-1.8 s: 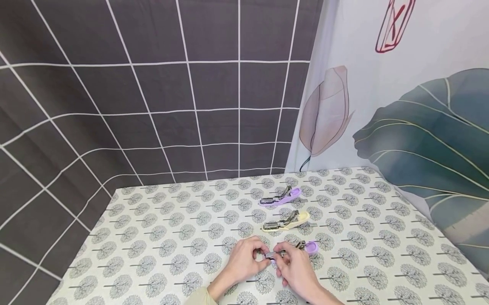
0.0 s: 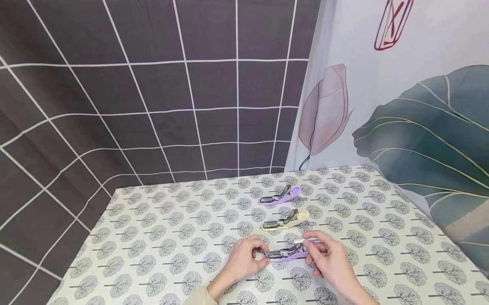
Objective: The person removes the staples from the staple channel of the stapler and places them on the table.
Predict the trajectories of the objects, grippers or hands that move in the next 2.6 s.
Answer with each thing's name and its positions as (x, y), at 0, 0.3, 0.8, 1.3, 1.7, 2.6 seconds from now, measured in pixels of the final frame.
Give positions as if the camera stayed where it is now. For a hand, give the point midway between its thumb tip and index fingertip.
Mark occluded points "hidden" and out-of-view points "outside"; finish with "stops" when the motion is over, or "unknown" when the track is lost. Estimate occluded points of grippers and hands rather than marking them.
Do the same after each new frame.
silver strip of staples: (304, 241) (309, 239) (320, 237) (324, 242) (325, 247) (324, 253)
right hand: (307, 242) (315, 240) (329, 238) (334, 242) (334, 248) (334, 256)

